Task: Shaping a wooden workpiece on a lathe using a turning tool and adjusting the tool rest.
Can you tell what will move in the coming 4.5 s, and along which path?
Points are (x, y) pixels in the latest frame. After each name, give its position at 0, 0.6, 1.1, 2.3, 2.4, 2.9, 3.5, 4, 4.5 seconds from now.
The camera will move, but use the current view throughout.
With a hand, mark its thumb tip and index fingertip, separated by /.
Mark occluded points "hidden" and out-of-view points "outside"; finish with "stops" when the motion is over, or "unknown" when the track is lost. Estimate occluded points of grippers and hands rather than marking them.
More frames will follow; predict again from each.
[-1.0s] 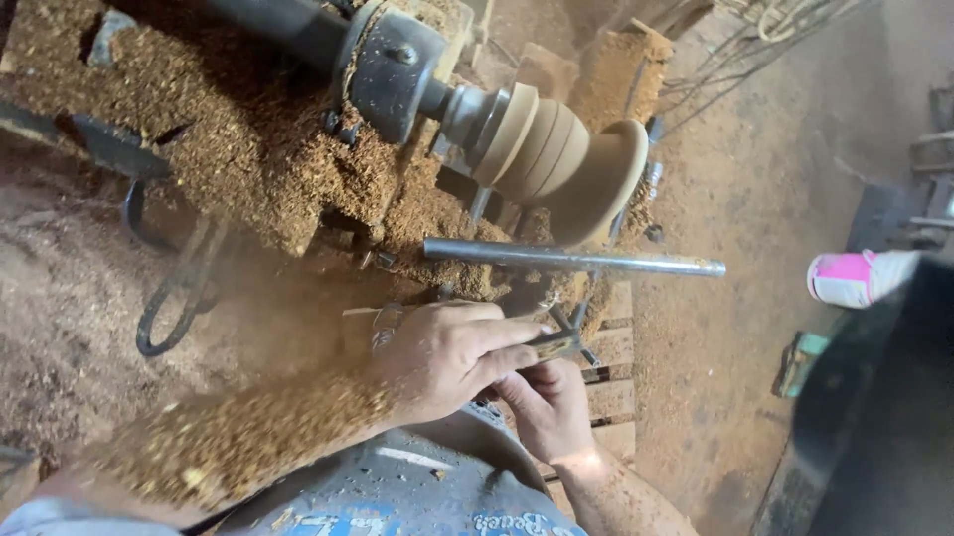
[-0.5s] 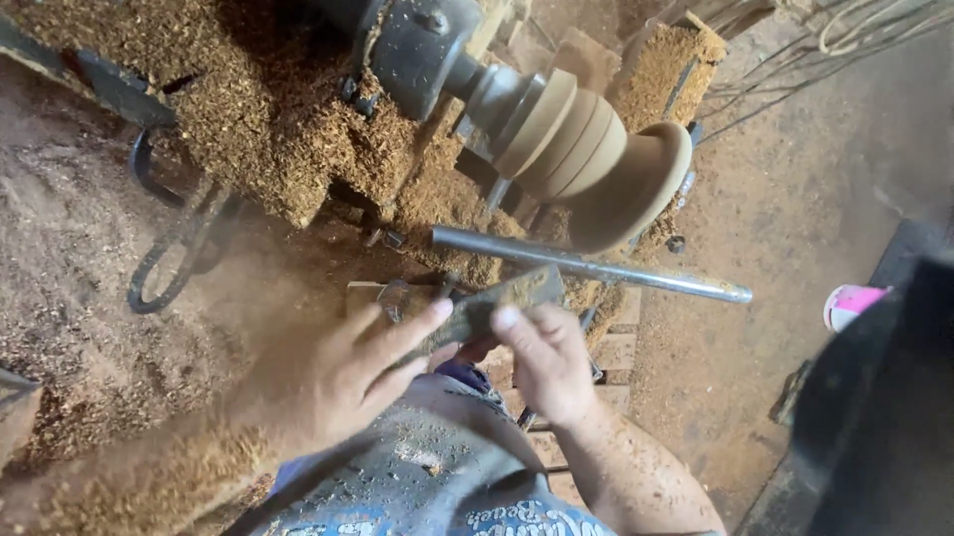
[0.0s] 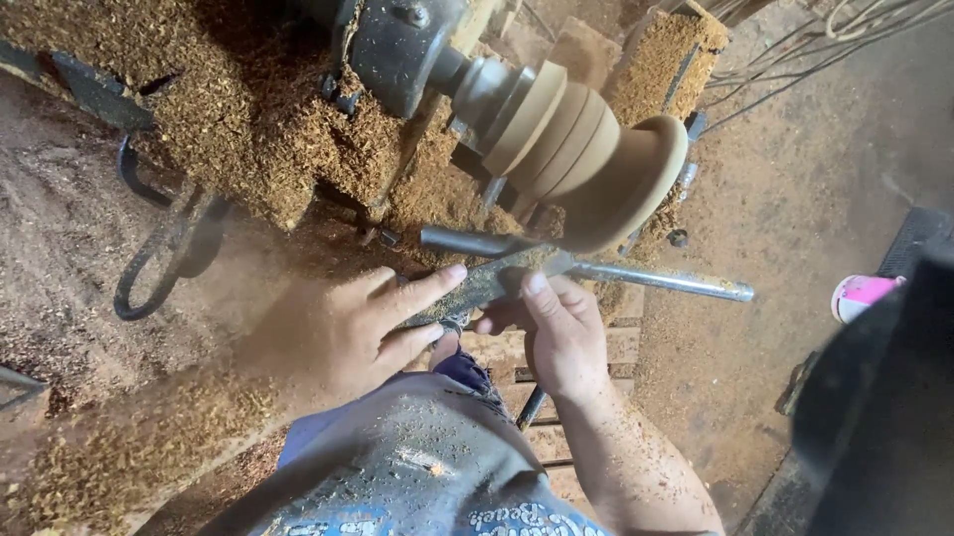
flat steel turning chisel: (477, 289) (486, 292) (495, 306) (480, 269) (480, 265) (477, 265) (489, 296) (506, 315) (518, 332)
left hand: (445, 352)/(456, 279) (448, 348)/(459, 278) (464, 361)/(472, 297) (416, 295)/(410, 304) (411, 287)/(389, 311) (398, 292)/(396, 304) (456, 348)/(469, 287) (481, 382)/(479, 303) (510, 393)/(508, 319)
right hand: (531, 276)/(490, 286) (536, 277)/(494, 296) (542, 284)/(508, 301) (533, 265)/(493, 296) (532, 263)/(490, 293) (527, 264)/(492, 296) (538, 280)/(509, 305) (551, 289)/(521, 296) (562, 295)/(536, 311)

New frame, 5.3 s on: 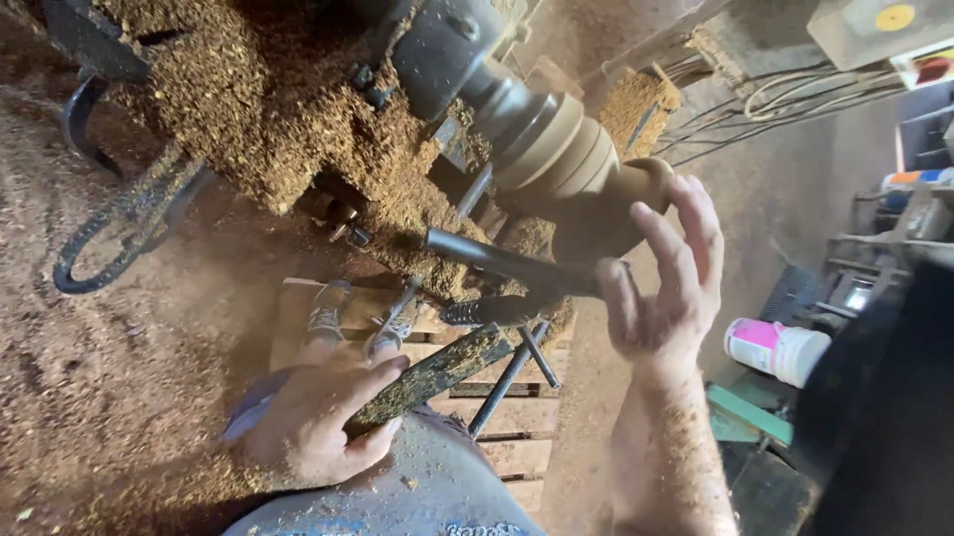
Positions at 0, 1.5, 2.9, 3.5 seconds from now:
flat steel turning chisel: (423, 381) (449, 372) (474, 398) (418, 412)
left hand: (395, 406)/(391, 364) (418, 414)/(433, 347) (450, 458)/(450, 391) (393, 477)/(397, 403)
right hand: (611, 260)/(645, 210) (686, 193)/(673, 166) (825, 343)/(777, 251) (735, 435)/(758, 435)

